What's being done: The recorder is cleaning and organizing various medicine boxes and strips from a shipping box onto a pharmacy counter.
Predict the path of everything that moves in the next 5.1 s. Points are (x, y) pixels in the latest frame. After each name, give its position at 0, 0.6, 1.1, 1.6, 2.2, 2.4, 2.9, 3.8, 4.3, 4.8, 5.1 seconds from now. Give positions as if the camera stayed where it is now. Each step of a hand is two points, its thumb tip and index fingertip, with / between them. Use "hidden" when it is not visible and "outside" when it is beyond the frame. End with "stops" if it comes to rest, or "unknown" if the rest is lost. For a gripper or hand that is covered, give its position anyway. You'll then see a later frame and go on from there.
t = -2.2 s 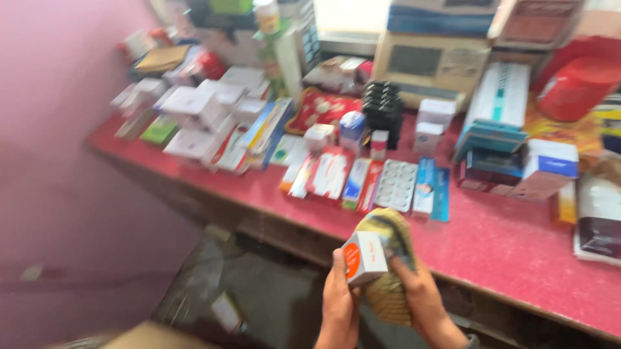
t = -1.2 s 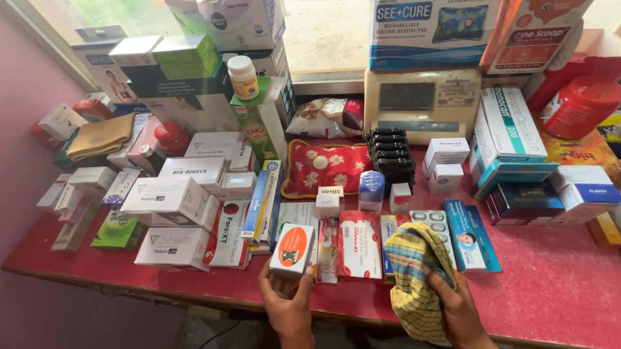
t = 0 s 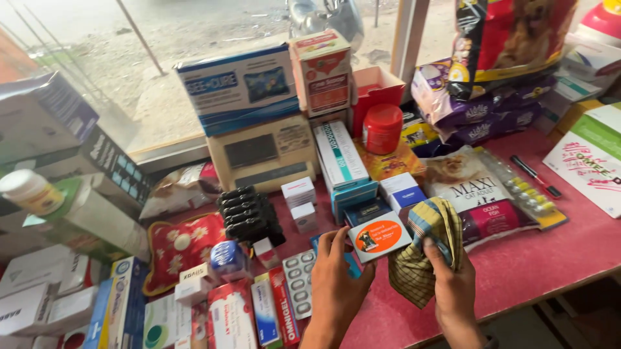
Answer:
yellow and blue checked cloth: (427, 247) (430, 243) (419, 242) (431, 252) outside outside outside outside outside outside outside
white box with orange oval label: (379, 238) (374, 214) (374, 206) stops
left hand: (371, 265)/(346, 228) (372, 233)/(346, 209) (369, 229)/(352, 202) (400, 265)/(369, 237) outside outside outside outside outside outside outside
right hand: (429, 244)/(431, 232) (434, 235)/(433, 224) (421, 234)/(418, 225) (432, 248)/(428, 238) outside outside outside outside outside outside outside

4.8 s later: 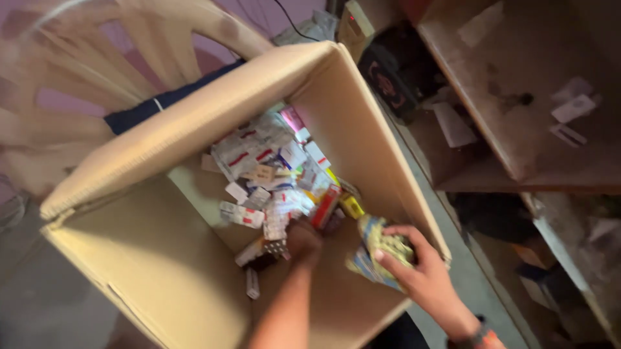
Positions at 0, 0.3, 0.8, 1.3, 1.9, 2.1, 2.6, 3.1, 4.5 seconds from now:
yellow and blue checked cloth: (381, 251) (399, 270) outside outside outside outside outside outside outside
red and white Sumo box: (325, 207) (324, 237) outside outside outside outside outside outside outside
left hand: (314, 227)/(308, 225) (323, 244)/(308, 249) outside outside outside outside outside outside outside
right hand: (379, 257)/(385, 237) (403, 274)/(406, 251) outside outside outside outside outside outside outside

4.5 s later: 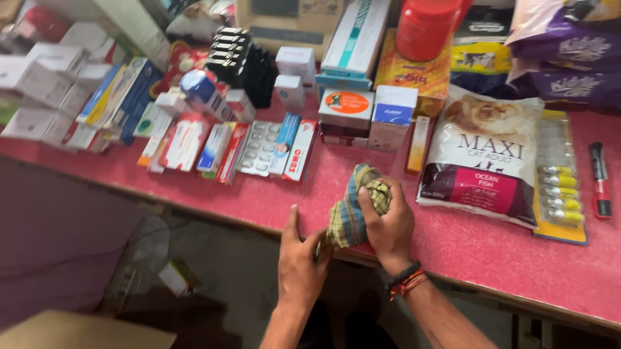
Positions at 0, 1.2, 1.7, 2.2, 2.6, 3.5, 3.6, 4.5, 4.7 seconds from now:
yellow and blue checked cloth: (357, 206) outside outside outside outside outside outside outside outside
left hand: (331, 248)/(323, 225) outside outside outside outside outside outside outside outside
right hand: (363, 189)/(377, 181) outside outside outside outside outside outside outside outside

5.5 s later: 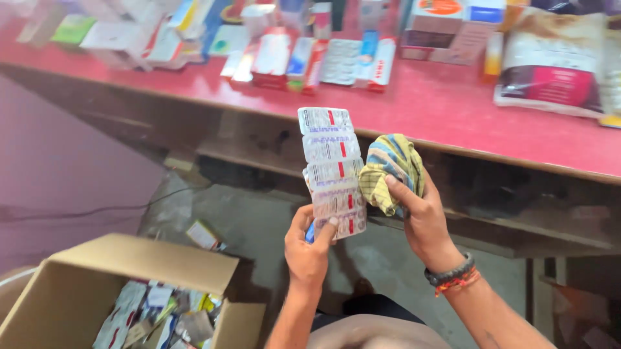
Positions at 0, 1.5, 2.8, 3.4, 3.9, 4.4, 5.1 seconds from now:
yellow and blue checked cloth: (392, 173) outside (457, 55) (432, 70) stops
large yellow blister sheet with silver back: (333, 173) (577, 2) outside stops
slim blue and pink box: (310, 233) hidden (393, 71) (361, 31) (377, 34) (366, 39) (375, 27)
left hand: (334, 219)/(329, 207) (552, 59)/(518, 66) (398, 82)/(379, 78) (366, 40)/(347, 36) (383, 57)/(361, 40) (382, 70)/(356, 41) (390, 60)/(360, 40)
right hand: (390, 179)/(392, 153) (594, 17)/outside (450, 81)/(465, 41) (425, 93)/(435, 59) (427, 88)/(438, 54) (428, 89)/(438, 55) (427, 90)/(439, 60)

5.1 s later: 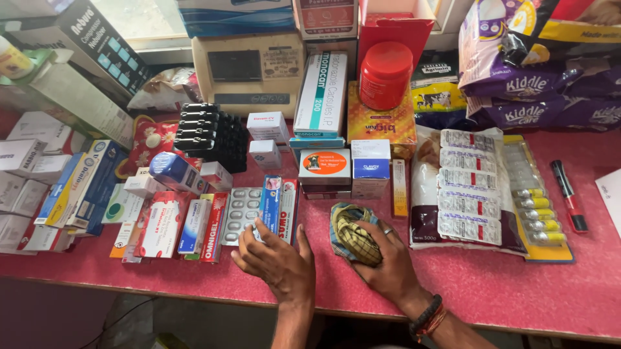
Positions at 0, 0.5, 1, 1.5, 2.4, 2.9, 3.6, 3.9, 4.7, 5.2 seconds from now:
yellow and blue checked cloth: (355, 234) (534, 198) (484, 218) (509, 224) (432, 228) (452, 238) (455, 233) (487, 233) (442, 240) (447, 244)
large yellow blister sheet with silver back: (469, 187) (469, 187) (470, 172) (421, 244) (331, 245) (350, 232) (346, 216) (357, 223) stops
small silver and red blister strip: hidden hidden hidden (417, 269) (417, 269) (417, 269) (417, 269) (417, 269) (344, 224) (366, 244)
left hand: (300, 229)/(255, 223) (417, 224)/(391, 206) (462, 237)/(444, 230) (396, 263)/(384, 242) (318, 285)/(324, 271) (339, 269)/(346, 256) (339, 253)/(343, 238) (418, 312)/(423, 277) (338, 238)/(322, 219) (382, 279)/(365, 243)
right hand: (351, 261)/(357, 224) (500, 207)/(553, 182) (473, 241)/(492, 209) (502, 236)/(513, 215) (427, 242)/(448, 214) (446, 249)/(470, 226) (451, 244)/(471, 223) (480, 240)/(506, 222) (440, 253)/(460, 227) (442, 254)/(460, 229)

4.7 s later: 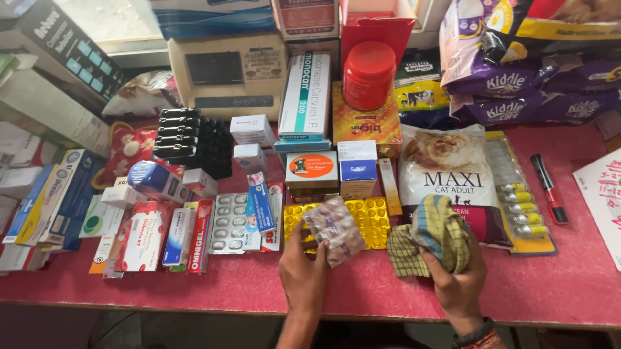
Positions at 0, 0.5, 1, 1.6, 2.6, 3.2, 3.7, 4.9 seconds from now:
yellow and blue checked cloth: (430, 238) (434, 242) (444, 244) (438, 245) (389, 307) outside outside outside
small silver and red blister strip: (334, 231) (357, 249) (380, 254) (367, 235) (332, 262) hidden hidden hidden
left hand: (327, 243)/(311, 225) (374, 282)/(355, 247) (372, 274)/(354, 262) (371, 259)/(355, 240) outside outside outside outside
right hand: (429, 251)/(446, 225) (431, 253)/(446, 227) (439, 255)/(457, 226) (436, 258)/(452, 222) (388, 325)/(398, 300) outside outside outside

